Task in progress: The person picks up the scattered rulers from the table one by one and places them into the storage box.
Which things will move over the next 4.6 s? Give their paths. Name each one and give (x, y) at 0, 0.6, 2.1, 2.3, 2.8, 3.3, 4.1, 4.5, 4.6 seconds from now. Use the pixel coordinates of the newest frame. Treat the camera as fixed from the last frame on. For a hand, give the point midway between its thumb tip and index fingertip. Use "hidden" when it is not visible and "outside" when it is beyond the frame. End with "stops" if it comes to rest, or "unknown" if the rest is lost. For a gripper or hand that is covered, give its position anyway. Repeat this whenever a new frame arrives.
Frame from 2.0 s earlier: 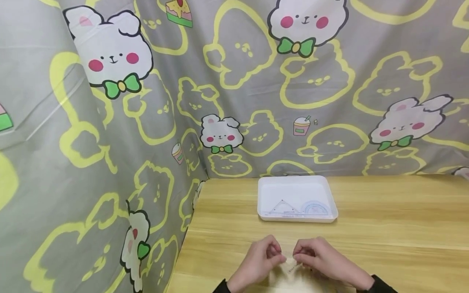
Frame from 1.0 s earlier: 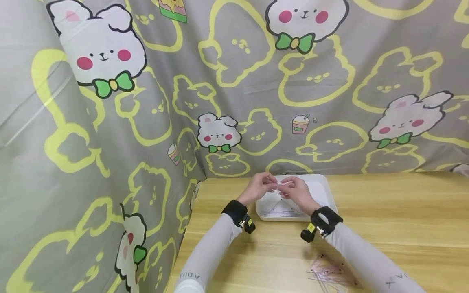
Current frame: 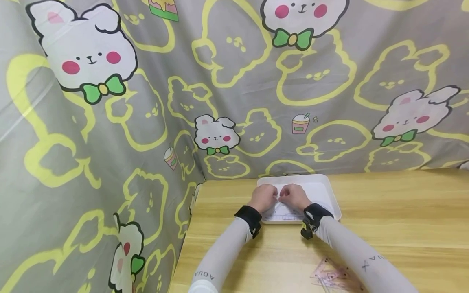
small clear triangle ruler: (278, 199) (277, 201) (271, 209) stops
narrow pink triangle ruler: (336, 274) (336, 274) (342, 275) (341, 277) (334, 258) (315, 218) (296, 197) (297, 200) (296, 201)
left hand: (281, 199) (278, 197) (351, 285) (351, 287) (340, 265) (313, 216) (292, 183) (293, 187) (293, 190)
right hand: (286, 198) (286, 197) (352, 286) (352, 284) (345, 260) (327, 217) (309, 198) stops

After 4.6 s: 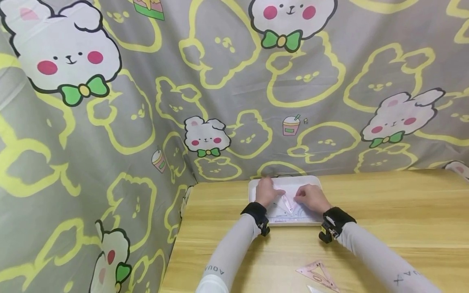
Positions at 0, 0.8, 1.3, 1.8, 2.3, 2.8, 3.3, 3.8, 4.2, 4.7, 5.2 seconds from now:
wide pink triangle ruler: (317, 273) (317, 273) (317, 273) (319, 274) (316, 270) (312, 230) (301, 193) (297, 190) (295, 192) (294, 194) (291, 194)
left hand: (284, 191) (284, 192) (317, 260) (324, 281) (321, 276) (308, 230) (300, 194) (296, 191) (296, 194) (294, 196) (297, 214)
right hand: (301, 200) (304, 200) (321, 253) (325, 282) (325, 273) (325, 230) (314, 193) (310, 185) (306, 183) (303, 182) (314, 201)

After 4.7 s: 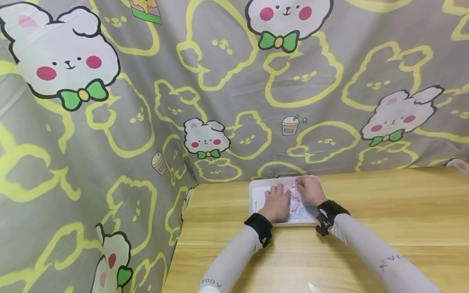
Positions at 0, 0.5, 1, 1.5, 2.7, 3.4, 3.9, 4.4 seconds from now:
whitish translucent triangle ruler: (314, 288) (314, 288) outside outside (307, 209) (311, 194) (312, 194) (312, 198)
left hand: (294, 197) (297, 215) outside outside (307, 208) (309, 195) (310, 194) (328, 240)
right hand: (303, 183) (314, 201) (329, 287) outside (318, 207) (325, 193) (326, 194) (343, 239)

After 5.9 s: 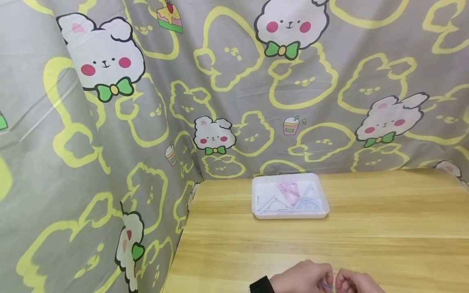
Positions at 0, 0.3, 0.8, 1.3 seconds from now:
clear triangle ruler with dark markings: (328, 286) (307, 248) (272, 192) (271, 185)
left hand: (335, 292) (309, 248) (273, 188) (268, 182)
right hand: (344, 292) (324, 257) (290, 196) (282, 185)

